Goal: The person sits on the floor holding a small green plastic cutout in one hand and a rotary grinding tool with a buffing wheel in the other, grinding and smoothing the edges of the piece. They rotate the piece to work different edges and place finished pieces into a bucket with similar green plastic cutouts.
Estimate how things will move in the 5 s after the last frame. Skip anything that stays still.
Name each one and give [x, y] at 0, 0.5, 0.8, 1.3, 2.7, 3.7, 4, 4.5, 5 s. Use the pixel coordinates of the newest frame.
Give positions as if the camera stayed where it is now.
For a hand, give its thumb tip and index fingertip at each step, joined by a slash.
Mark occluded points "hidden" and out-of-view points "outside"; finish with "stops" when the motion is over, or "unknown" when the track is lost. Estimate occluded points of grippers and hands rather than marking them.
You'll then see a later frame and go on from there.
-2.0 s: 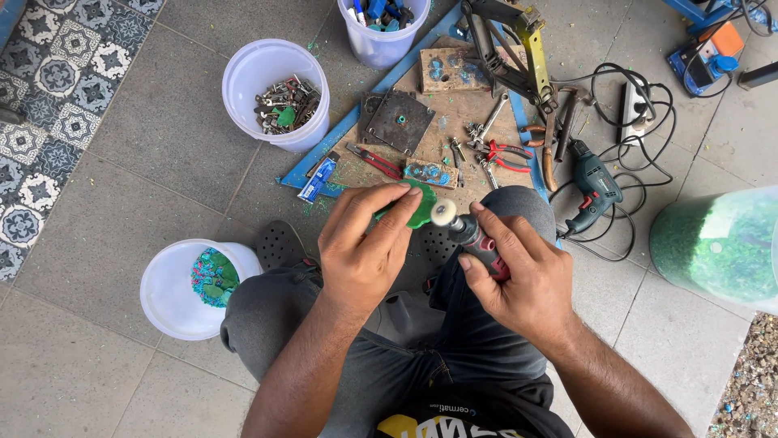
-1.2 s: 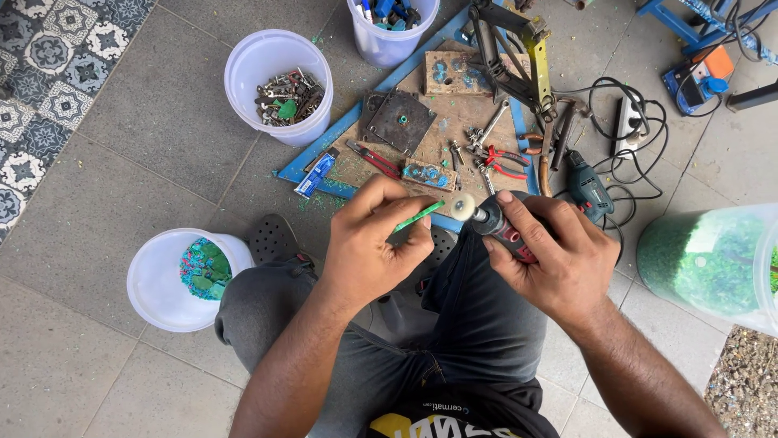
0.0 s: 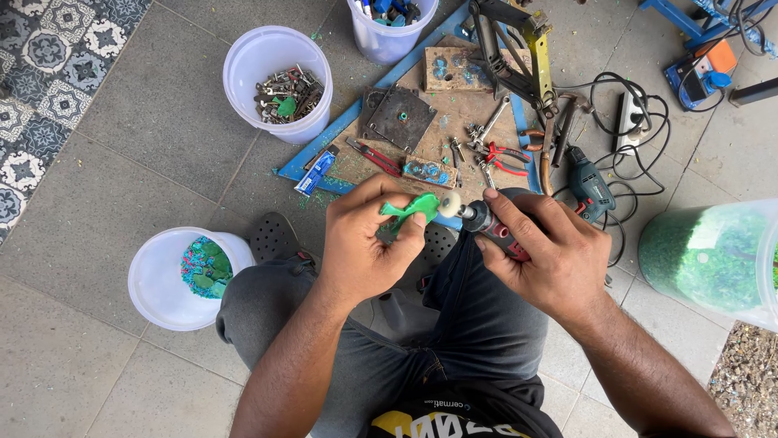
red rotary tool with buffing wheel: [496, 229] [493, 229] [494, 230] [494, 236] [492, 237] [511, 238] [516, 238] [528, 263] [541, 271]
green tree-shaped plastic cutout: [416, 209] [416, 206] [420, 204] [420, 208] [402, 174] [428, 182] [430, 188] [240, 83] [290, 123]
left hand: [421, 216]/[422, 209] [420, 214]/[417, 205] [420, 213]/[420, 207] [417, 213]/[420, 211] [390, 176]/[396, 169] [427, 214]/[423, 219] [437, 225]/[430, 228] [215, 103]/[190, 91] [278, 126]/[268, 115]
right hand: [480, 238]/[489, 193] [476, 239]/[485, 194] [478, 238]/[486, 193] [478, 244]/[486, 196] [471, 248]/[488, 196] [491, 252]/[504, 201] [494, 252]/[508, 202] [522, 233]/[512, 224] [557, 245]/[513, 222]

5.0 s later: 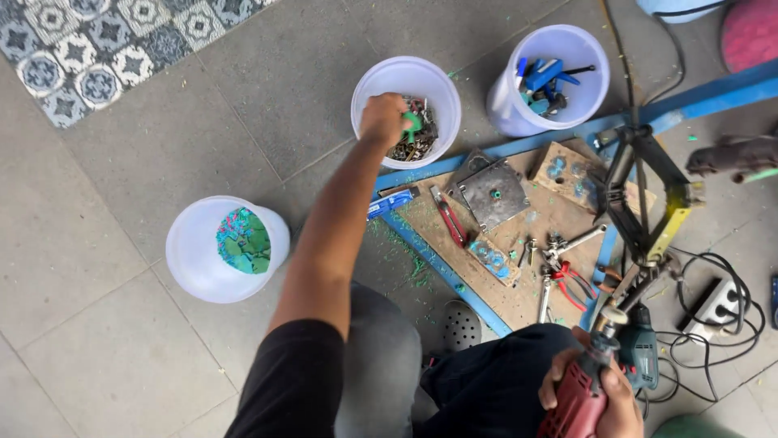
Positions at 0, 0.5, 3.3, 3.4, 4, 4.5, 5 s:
red rotary tool with buffing wheel: [583, 387] [618, 309] [636, 320] [641, 324] outside outside outside
green tree-shaped plastic cutout: [410, 124] [431, 160] stops
green tree-shaped plastic cutout: hidden hidden hidden [249, 264] [474, 219] [464, 340] [458, 362]
left hand: [409, 124]/[406, 111] [212, 207]/[204, 212] unknown
right hand: [616, 375]/[578, 327] [621, 306]/[593, 286] [638, 295]/[676, 267] [647, 310]/[679, 268] outside/[660, 407] outside/[546, 408] outside/[485, 374]

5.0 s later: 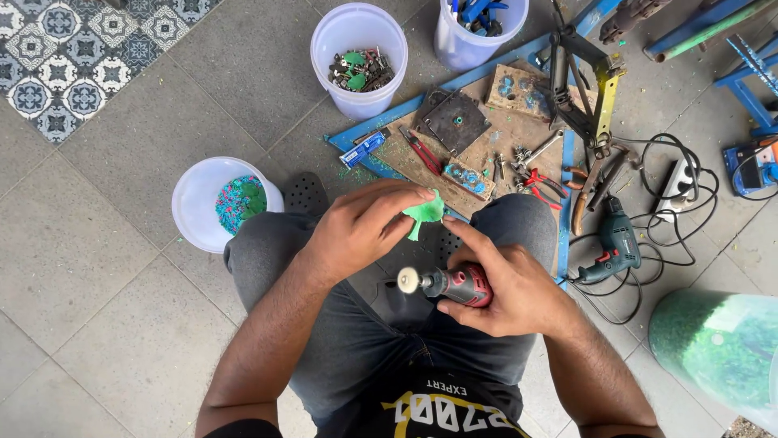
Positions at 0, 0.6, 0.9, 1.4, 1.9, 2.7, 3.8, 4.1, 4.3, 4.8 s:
red rotary tool with buffing wheel: [459, 286] [463, 276] [481, 286] [457, 278] [480, 279] [482, 281] [471, 278] [463, 272] [456, 267] [474, 266]
green tree-shaped plastic cutout: [425, 211] [424, 207] [426, 203] [430, 198] [423, 195] [432, 216] [415, 181] [423, 186] [428, 190] [414, 179]
left hand: [413, 217]/[421, 197] [414, 216]/[422, 189] [412, 210]/[412, 192] [414, 208]/[418, 198] [413, 204]/[407, 191] [413, 219]/[414, 213] [404, 193]/[403, 174] [407, 193]/[409, 177] [413, 198]/[413, 181] [397, 185]/[398, 171]
right hand: [445, 310]/[450, 217] [452, 300]/[445, 216] [460, 315]/[460, 222] [441, 300]/[451, 208] [457, 305]/[467, 214] [465, 311]/[462, 212] [457, 308]/[462, 204] [450, 299]/[449, 197] [446, 293]/[439, 195] [461, 294]/[454, 204]

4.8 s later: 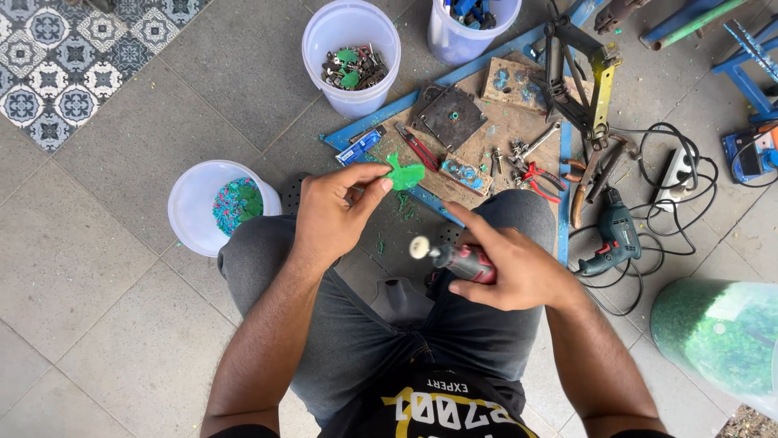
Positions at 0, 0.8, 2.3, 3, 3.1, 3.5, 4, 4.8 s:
red rotary tool with buffing wheel: [468, 263] [473, 283] [472, 253] [482, 229] stops
green tree-shaped plastic cutout: [405, 176] [416, 196] [403, 161] [429, 166] [429, 167] [421, 163] stops
left hand: [388, 183]/[388, 169] [397, 199]/[407, 183] [391, 175]/[392, 175] [411, 179]/[419, 175] [410, 179]/[418, 174] [406, 176]/[414, 171] [405, 178]/[409, 175] [407, 179]/[415, 174]
right hand: [456, 291]/[446, 201] [459, 310]/[451, 214] [449, 276]/[462, 211] [462, 235]/[484, 202] stops

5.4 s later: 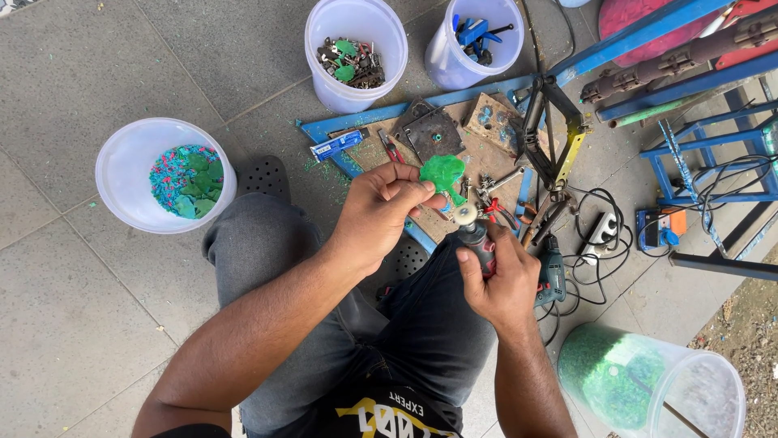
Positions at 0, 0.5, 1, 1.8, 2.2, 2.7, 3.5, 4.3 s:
right hand: [458, 248]/[482, 221] [466, 257]/[510, 216] [464, 250]/[499, 218] stops

